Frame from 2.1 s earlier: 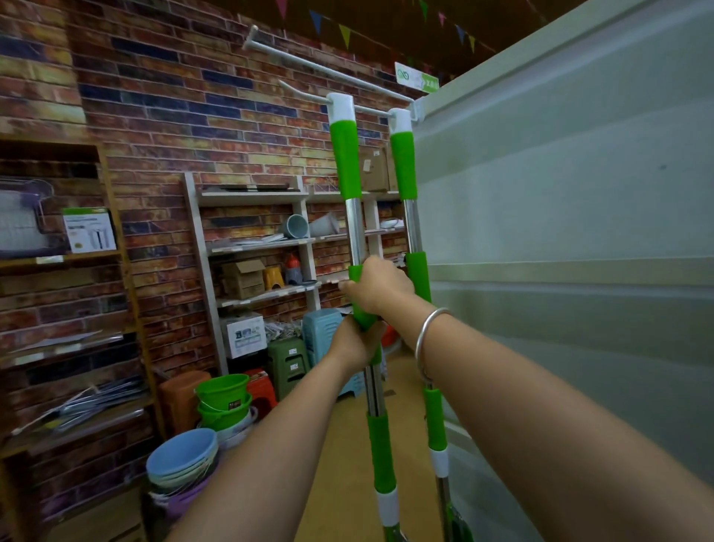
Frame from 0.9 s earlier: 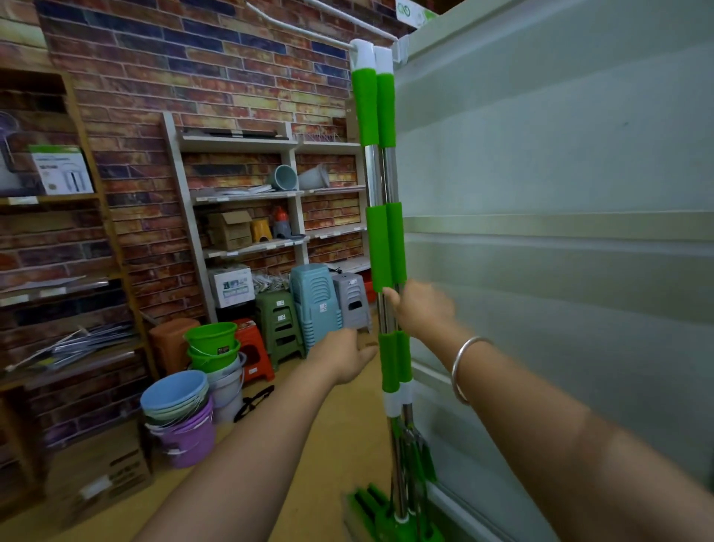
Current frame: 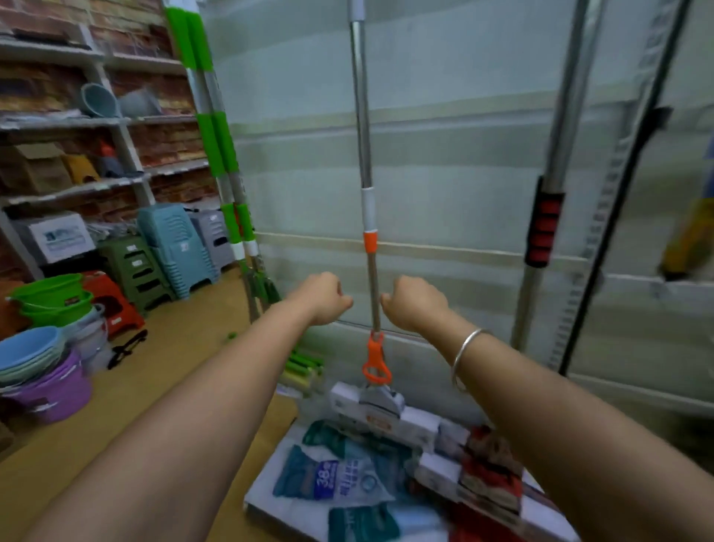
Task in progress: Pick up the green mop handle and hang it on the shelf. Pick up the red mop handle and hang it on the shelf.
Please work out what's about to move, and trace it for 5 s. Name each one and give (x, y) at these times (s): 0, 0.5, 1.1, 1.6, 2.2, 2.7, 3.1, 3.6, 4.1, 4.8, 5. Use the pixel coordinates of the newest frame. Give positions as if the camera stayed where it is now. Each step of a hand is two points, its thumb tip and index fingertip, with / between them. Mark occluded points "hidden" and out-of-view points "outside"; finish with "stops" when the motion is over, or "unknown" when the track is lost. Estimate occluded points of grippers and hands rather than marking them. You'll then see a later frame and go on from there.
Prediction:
left hand: (352, 299)/(338, 309) outside unknown
right hand: (383, 289)/(397, 291) outside unknown

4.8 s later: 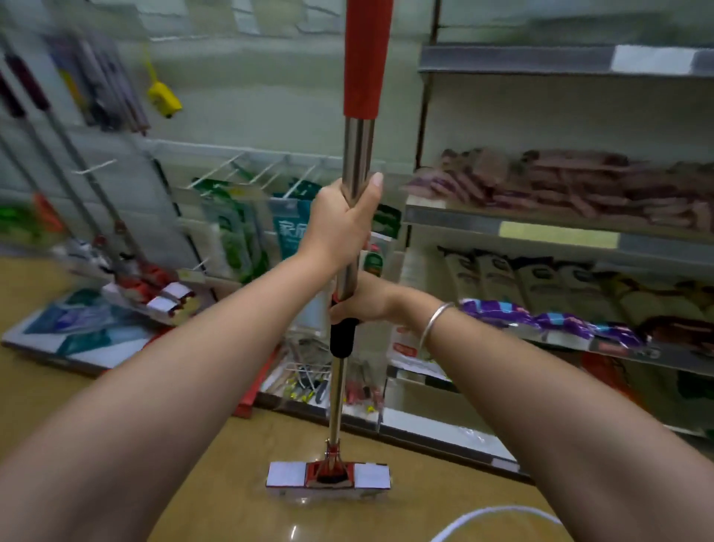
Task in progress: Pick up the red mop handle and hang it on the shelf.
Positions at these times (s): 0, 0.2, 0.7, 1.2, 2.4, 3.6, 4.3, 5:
red flat mop with black grip: (343, 333) (251, 327) (92, 310) (24, 256) outside outside (1, 110) (6, 113)
left hand: (377, 173)/(365, 206) (235, 152)/(227, 189) outside outside outside outside outside outside
right hand: (331, 314)/(336, 311) (228, 309)/(231, 304) (41, 287)/(41, 276) outside outside outside outside outside

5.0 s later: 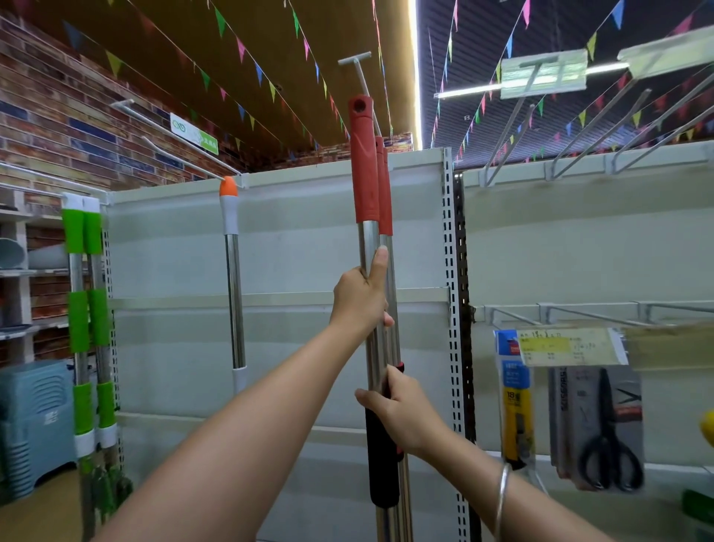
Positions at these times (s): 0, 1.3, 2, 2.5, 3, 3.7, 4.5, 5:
red flat mop with black grip: (383, 458) (390, 431) stops
red mop with ribbed red-black grip: hidden hidden (396, 420) (392, 417) (401, 414) (403, 408) stops
left hand: (384, 247)/(379, 290) (390, 261)/(391, 296) (369, 275)/(374, 273) (395, 273)/(398, 276) (392, 272)/(399, 273) (392, 240)/(392, 254) (360, 279)/(362, 291) (348, 324)/(356, 339)
right hand: (353, 390)/(378, 396) (368, 380)/(376, 391) (384, 285)/(384, 278) (388, 272)/(380, 278) (396, 281)/(398, 272) (379, 284)/(377, 290) (391, 290)/(392, 285) (381, 346)/(375, 325)

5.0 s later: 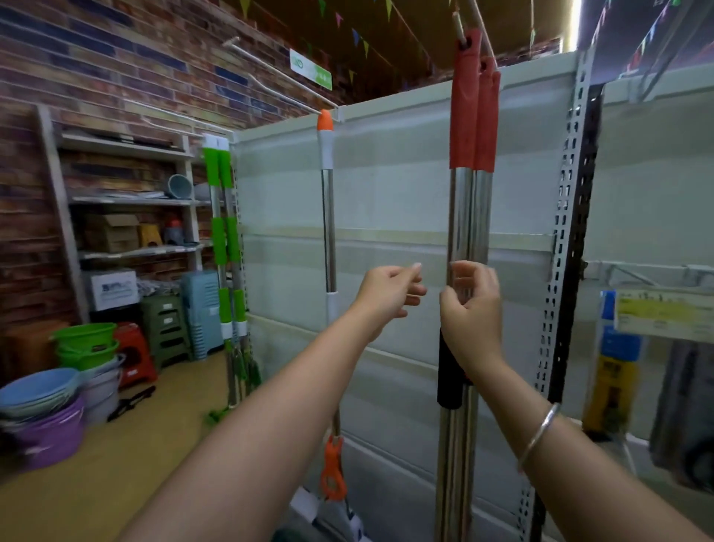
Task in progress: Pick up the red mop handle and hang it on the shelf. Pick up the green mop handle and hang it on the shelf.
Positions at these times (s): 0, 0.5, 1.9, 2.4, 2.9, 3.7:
green sponge mop: (222, 277) (222, 277) (222, 277) (222, 277) (223, 277) (204, 280)
left hand: (418, 261)/(426, 277) (326, 378)/(336, 391) (197, 268)/(201, 274) (215, 250)/(209, 252) (229, 237)/(221, 235) (211, 238)/(202, 239)
right hand: (449, 287)/(447, 265) (361, 403)/(354, 390) (232, 281)/(228, 281) (233, 257)/(233, 260) (229, 244)/(232, 242) (231, 244)/(232, 243)

